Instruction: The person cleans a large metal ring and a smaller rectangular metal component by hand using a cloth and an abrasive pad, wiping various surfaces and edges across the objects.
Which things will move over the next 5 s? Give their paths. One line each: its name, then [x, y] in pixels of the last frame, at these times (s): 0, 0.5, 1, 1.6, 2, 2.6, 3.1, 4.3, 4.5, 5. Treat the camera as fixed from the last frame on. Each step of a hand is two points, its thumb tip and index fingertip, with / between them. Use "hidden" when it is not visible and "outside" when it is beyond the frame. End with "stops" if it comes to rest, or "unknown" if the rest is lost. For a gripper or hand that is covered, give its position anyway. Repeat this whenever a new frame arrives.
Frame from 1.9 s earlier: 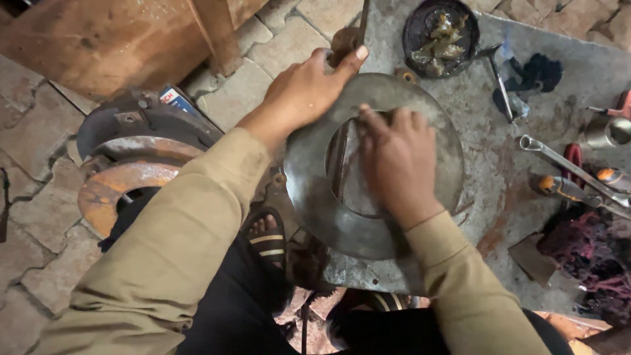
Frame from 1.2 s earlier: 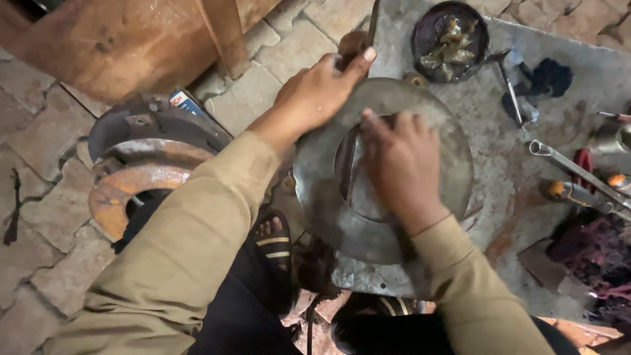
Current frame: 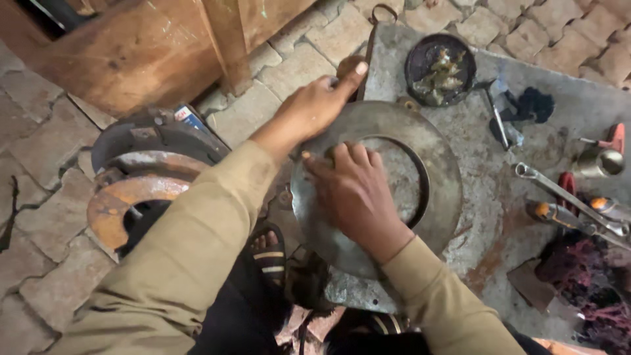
small brown sandpaper piece: [321, 160] [357, 116] [311, 152] [345, 116] [351, 108] [336, 124] [326, 145] [430, 136] [460, 165] [470, 214]
left hand: [362, 70]/[337, 91] [354, 66]/[333, 96] [349, 52]/[332, 92] [344, 44]/[335, 91] [344, 40]/[334, 78] [345, 50]/[354, 61] [357, 51]/[348, 65] [351, 52]/[358, 56] [353, 54]/[356, 59] [357, 53]/[334, 70]
right hand: [331, 171]/[318, 147] [337, 146]/[328, 123] [315, 170]/[302, 144] [332, 144]/[323, 117] [338, 133]/[333, 110] [323, 148]/[317, 126] [318, 170]/[308, 146] [427, 143]/[432, 132] [453, 173]/[460, 165] [460, 218]/[469, 211]

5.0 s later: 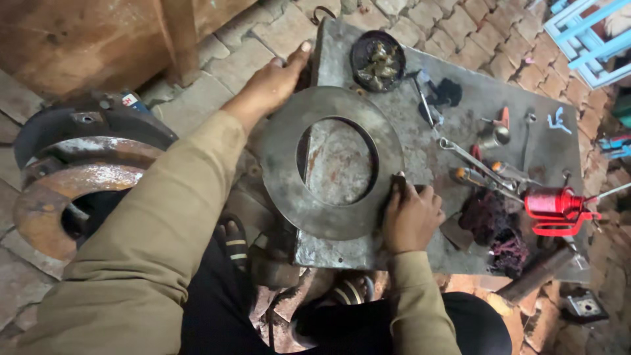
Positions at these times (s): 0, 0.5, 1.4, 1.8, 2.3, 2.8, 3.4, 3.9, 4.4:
small brown sandpaper piece: [402, 184] [371, 233] [326, 230] [307, 219] [295, 214] [295, 212] [315, 200] [294, 206] [351, 171]
left hand: [304, 48]/[281, 66] [305, 53]/[276, 69] [310, 52]/[279, 67] [309, 54]/[279, 67] [312, 59]/[286, 70] [312, 61]/[296, 69] [324, 59]/[297, 82] [317, 64]/[293, 54] [319, 75]/[287, 74]
right hand: [395, 189]/[401, 183] [365, 239]/[370, 223] [313, 250]/[313, 226] [297, 245]/[294, 218] [288, 238]/[284, 214] [288, 237]/[283, 213] [295, 218]/[292, 197] [287, 231]/[281, 195] [344, 191]/[336, 169]

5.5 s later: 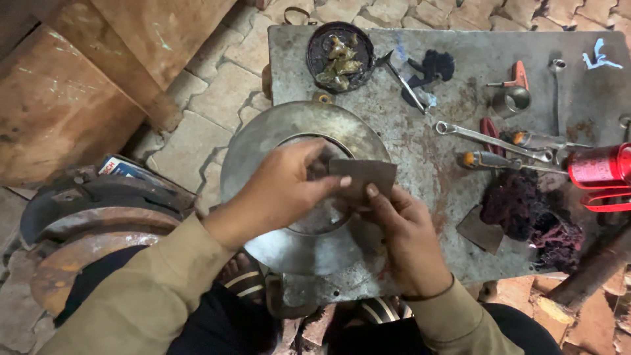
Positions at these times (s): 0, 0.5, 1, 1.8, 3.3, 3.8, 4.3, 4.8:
small brown sandpaper piece: [362, 181] [355, 192] [372, 216] [387, 202] [378, 199] [367, 207] [346, 195] [370, 186]
left hand: [346, 183]/[335, 168] [331, 193]/[321, 186] [338, 217]/[332, 178] [326, 185]/[311, 159] [328, 212]/[323, 170] [343, 228]/[337, 189] [332, 198]/[315, 187] [325, 185]/[313, 177]
right hand: [371, 193]/[355, 187] [381, 197]/[366, 196] [375, 224]/[368, 206] [379, 209]/[383, 194] [370, 209]/[367, 193] [365, 210]/[357, 213] [363, 209]/[356, 200] [376, 209]/[370, 187]

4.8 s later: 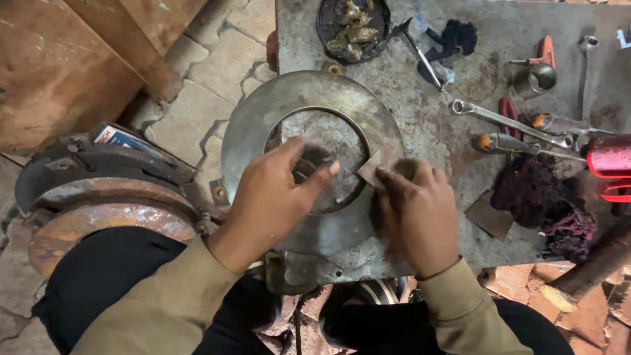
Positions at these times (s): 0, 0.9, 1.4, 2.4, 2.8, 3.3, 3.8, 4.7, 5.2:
small brown sandpaper piece: [380, 170] [374, 131] [374, 133] [364, 118] [360, 116] [352, 109] [349, 104] [354, 111] [357, 115]
left hand: [333, 167]/[319, 158] [339, 182]/[329, 163] [343, 183]/[335, 163] [340, 194]/[336, 170] [333, 194]/[324, 167] [326, 192]/[315, 165] [319, 193]/[309, 168] [326, 195]/[315, 168] [327, 193]/[314, 168]
right hand: [384, 194]/[380, 170] [355, 163]/[379, 123] [348, 173]/[373, 125] [339, 167]/[364, 111] [335, 166]/[359, 109] [325, 160]/[351, 104] [324, 150]/[344, 100] [350, 135]/[352, 109] [355, 135]/[358, 112]

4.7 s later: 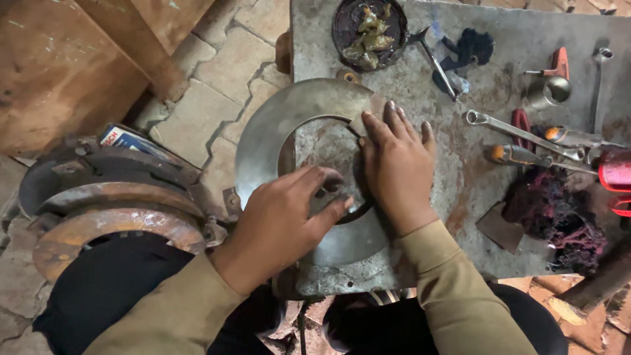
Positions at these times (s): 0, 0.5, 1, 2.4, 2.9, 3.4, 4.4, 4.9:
small brown sandpaper piece: [370, 116] [372, 121] [374, 121] [387, 137] [384, 140] [377, 128] [373, 124] [375, 121]
left hand: [344, 204]/[333, 176] [345, 202]/[330, 175] [348, 209]/[335, 175] [362, 221]/[351, 189] [345, 194]/[338, 170] [269, 125]/[249, 108] [237, 105]/[257, 118] [234, 104]/[256, 110]
right hand: [365, 140]/[367, 114] [370, 140]/[374, 118] [370, 145]/[383, 116] [379, 159]/[396, 136] [378, 160]/[395, 138] [371, 151]/[387, 127] [368, 146]/[384, 122] [369, 145]/[384, 120]

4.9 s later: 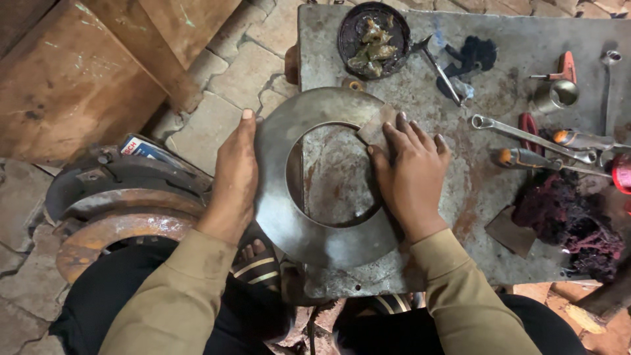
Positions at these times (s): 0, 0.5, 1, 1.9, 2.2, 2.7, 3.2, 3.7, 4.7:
small brown sandpaper piece: [380, 126] [375, 127] [370, 123] [391, 215] [362, 242] [354, 242] [349, 255] [346, 265] [343, 258]
right hand: [374, 150]/[388, 126] [367, 151]/[385, 121] [368, 150]/[380, 119] [400, 249]/[392, 217] [372, 273]/[362, 236] [359, 265]/[351, 210] [355, 270]/[347, 224] [352, 271]/[359, 259] [329, 275]/[348, 243]

